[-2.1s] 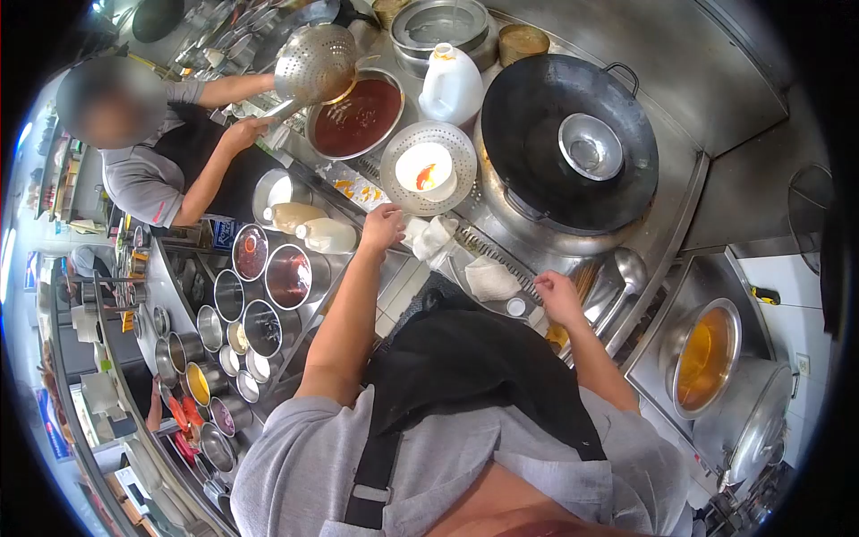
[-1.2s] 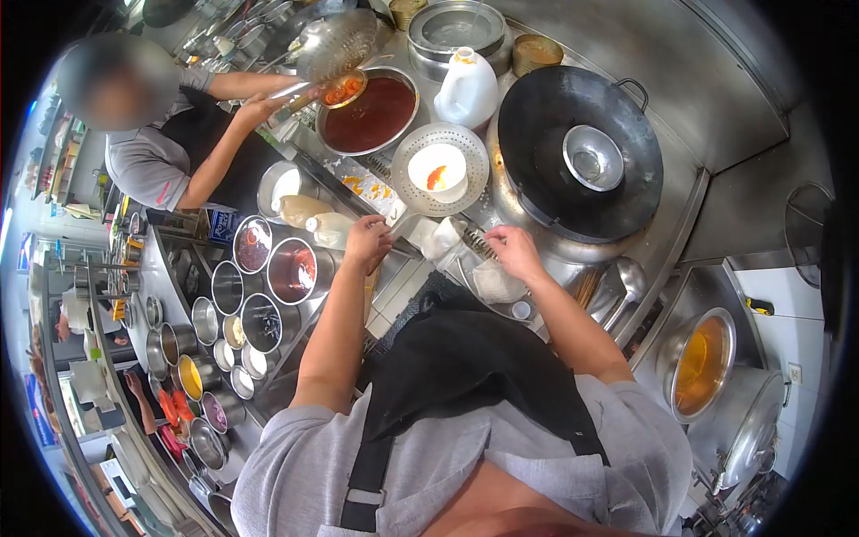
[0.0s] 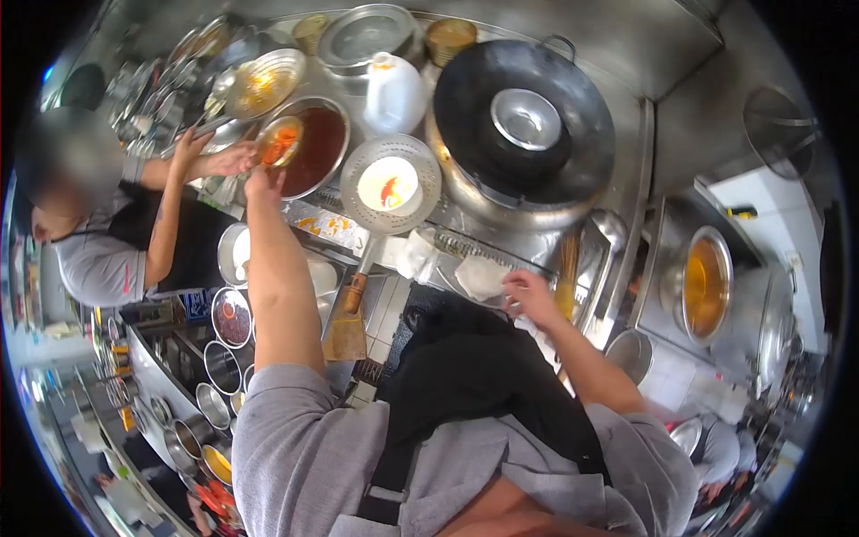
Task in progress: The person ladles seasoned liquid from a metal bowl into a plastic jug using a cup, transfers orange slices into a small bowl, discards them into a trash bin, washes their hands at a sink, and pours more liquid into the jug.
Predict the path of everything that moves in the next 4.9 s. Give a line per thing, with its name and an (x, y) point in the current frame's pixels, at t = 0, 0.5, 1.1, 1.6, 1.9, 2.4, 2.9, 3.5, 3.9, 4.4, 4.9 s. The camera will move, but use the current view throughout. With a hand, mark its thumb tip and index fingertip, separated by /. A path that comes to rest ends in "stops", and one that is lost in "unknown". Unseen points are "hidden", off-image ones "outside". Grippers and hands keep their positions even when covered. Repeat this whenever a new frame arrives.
small metal bowl: (279, 142) (320, 136) (525, 158) (670, 417) (679, 485) (707, 492) (750, 454) (771, 435) (783, 418) (797, 385) (799, 393)
orange slices: (279, 146) (325, 135) (539, 181) (668, 438) (675, 495) (706, 493) (749, 455) (770, 437) (782, 419) (796, 387) (799, 395)
left hand: (265, 163)/(265, 161) (278, 159)/(285, 156) (456, 135)/(461, 138) (653, 364)/(648, 363) (678, 450)/(675, 448) (706, 474)/(705, 473) (748, 443)/(746, 442) (770, 427)/(768, 425) (784, 408)/(782, 408) (798, 377)/(795, 379) (798, 385)/(796, 384)
right hand: (508, 286)/(507, 284) (588, 351)/(590, 350) (587, 387)/(577, 380) (647, 391)/(651, 373) (663, 467)/(674, 454) (696, 483)/(707, 474) (740, 452)/(747, 444) (765, 433)/(771, 426) (776, 421)/(781, 415) (790, 390)/(794, 383) (793, 392)/(797, 385)

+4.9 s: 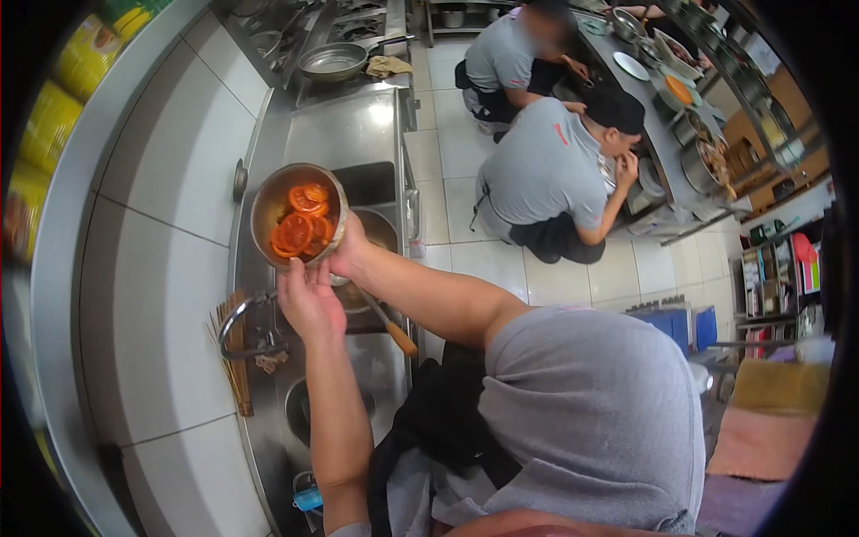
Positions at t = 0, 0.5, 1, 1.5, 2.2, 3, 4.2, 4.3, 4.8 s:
small metal bowl: (299, 215) (337, 111) (386, 32) outside outside outside outside outside (590, 2)
orange slices: (303, 222) (337, 135) (380, 61) (408, 0) outside outside (574, 3) stops
left hand: (289, 258)/(296, 248) (324, 134)/(328, 132) (361, 46)/(373, 48) outside outside outside outside outside (584, 1)/(586, 2)
right hand: (325, 194)/(296, 197) (362, 99)/(338, 99) (408, 25)/(390, 22) outside outside outside outside/(581, 4) (582, 1)/(582, 7) (581, 6)/(582, 13)

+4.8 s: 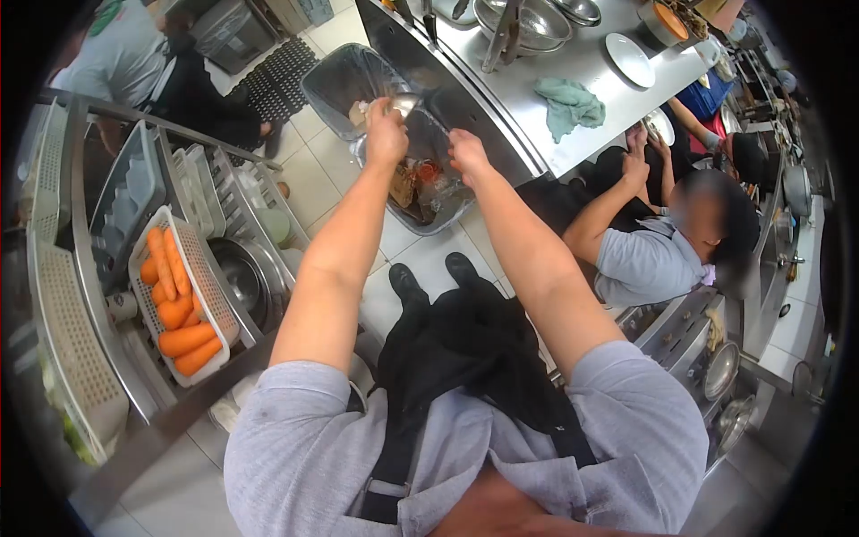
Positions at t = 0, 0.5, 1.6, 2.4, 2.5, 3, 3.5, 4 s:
small metal bowl: (404, 106) (411, 186) (387, 165) (691, 474) (701, 485) (745, 439) (786, 370) (809, 283)
left hand: (400, 127)/(400, 120) (403, 197)/(406, 187) (362, 182)/(362, 184) (677, 433)/(673, 435) (691, 446)/(688, 448) (737, 409)/(734, 410) (777, 346)/(774, 347) (803, 271)/(801, 272)
right hand: (449, 132)/(450, 130) (447, 188)/(453, 178) (447, 170)/(433, 171) (663, 435)/(666, 421) (665, 440)/(668, 433) (702, 416)/(709, 405) (742, 354)/(747, 341) (764, 312)/(766, 300)

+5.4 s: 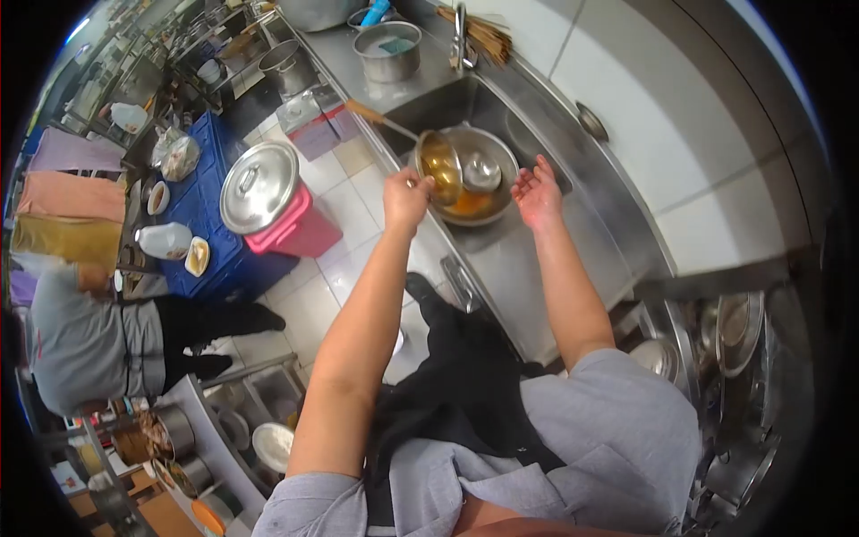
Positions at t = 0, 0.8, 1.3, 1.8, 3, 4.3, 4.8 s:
small metal bowl: (438, 168) (423, 133) (400, 121) (400, 121) hidden hidden hidden
left hand: (431, 179)/(422, 187) (440, 127)/(437, 133) (475, 83)/(475, 89) (382, 53)/(390, 54) (252, 93)/(251, 96) (196, 85)/(195, 85) (181, 79)/(183, 76)
right hand: (534, 168)/(536, 155) (461, 90)/(452, 92) (473, 80)/(460, 80) (463, 56)/(460, 59) (454, 88)/(456, 88) (322, 48)/(325, 52) (227, 25)/(228, 28)

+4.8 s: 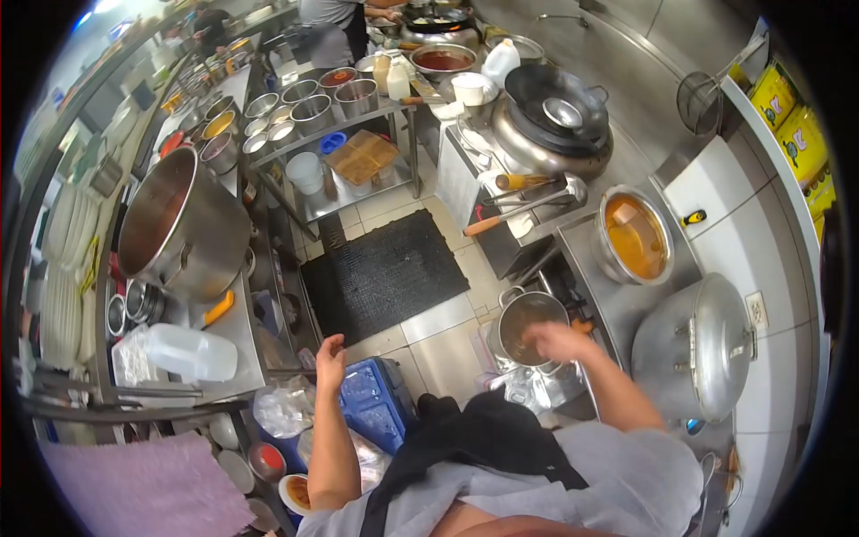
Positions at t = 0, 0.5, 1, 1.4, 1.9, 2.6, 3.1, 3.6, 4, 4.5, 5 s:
white paper cup: (471, 89) (471, 89) (471, 89) (471, 89) (470, 90) (451, 53) (445, 39) (452, 50) (449, 59) (449, 50) (471, 24)
left hand: (342, 353)/(340, 337) (295, 261)/(295, 245) (284, 150)/(286, 153) (300, 146)/(301, 147) (383, 60)/(388, 62) (434, 45)/(436, 49) (404, 31)/(402, 36) (367, 51)/(365, 53) (366, 48)/(363, 51) (386, 35)/(385, 37) (418, 38)/(421, 38)
right hand: (543, 344)/(531, 338) (477, 182)/(475, 176) (489, 97)/(487, 104) (485, 95)/(489, 98) (478, 85)/(478, 88) (460, 45)/(463, 50) (444, 34)/(458, 32) (446, 51)/(455, 41) (441, 53)/(457, 50) (459, 41)/(458, 48) (482, 15)/(483, 24)

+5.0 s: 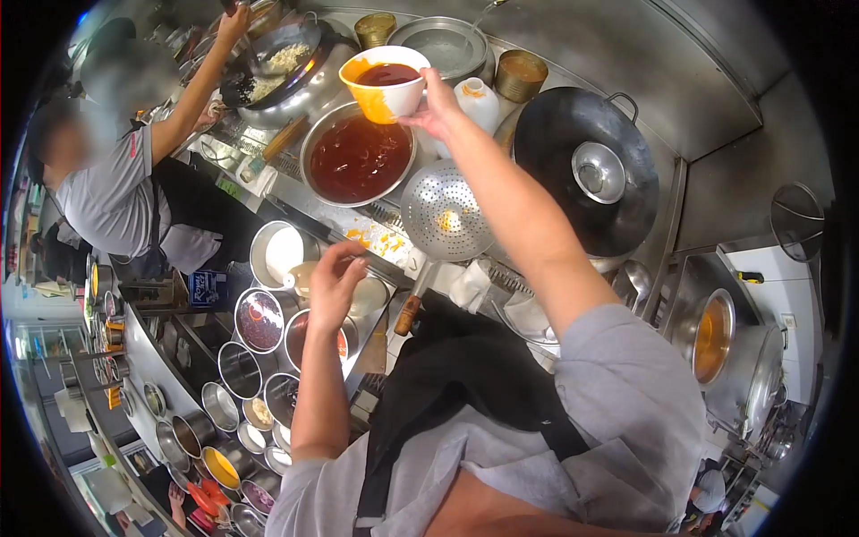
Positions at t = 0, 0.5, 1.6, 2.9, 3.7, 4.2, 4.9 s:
white paper cup: (385, 83) (395, 73) (460, 26) (464, 163) (484, 161) (486, 170) (476, 141)
white plastic jug: (476, 106) (475, 109) (364, 187) (336, 234) (336, 234) (336, 234) (347, 232)
large metal bowl of red liquid: (358, 156) (358, 156) (358, 156) (367, 149) (376, 152) (404, 147) (401, 147)
left hand: (361, 261)/(359, 245) (454, 137)/(441, 118) (360, 175)/(347, 176) (404, 197)/(400, 203) (389, 194)/(365, 206) (403, 196)/(381, 197) (370, 222)/(356, 224)
right hand: (420, 70)/(416, 77) (435, 55)/(429, 66) (501, 17)/(489, 27) (504, 164)/(492, 163) (529, 162)/(516, 161) (529, 172)/(515, 169) (516, 147)/(496, 151)

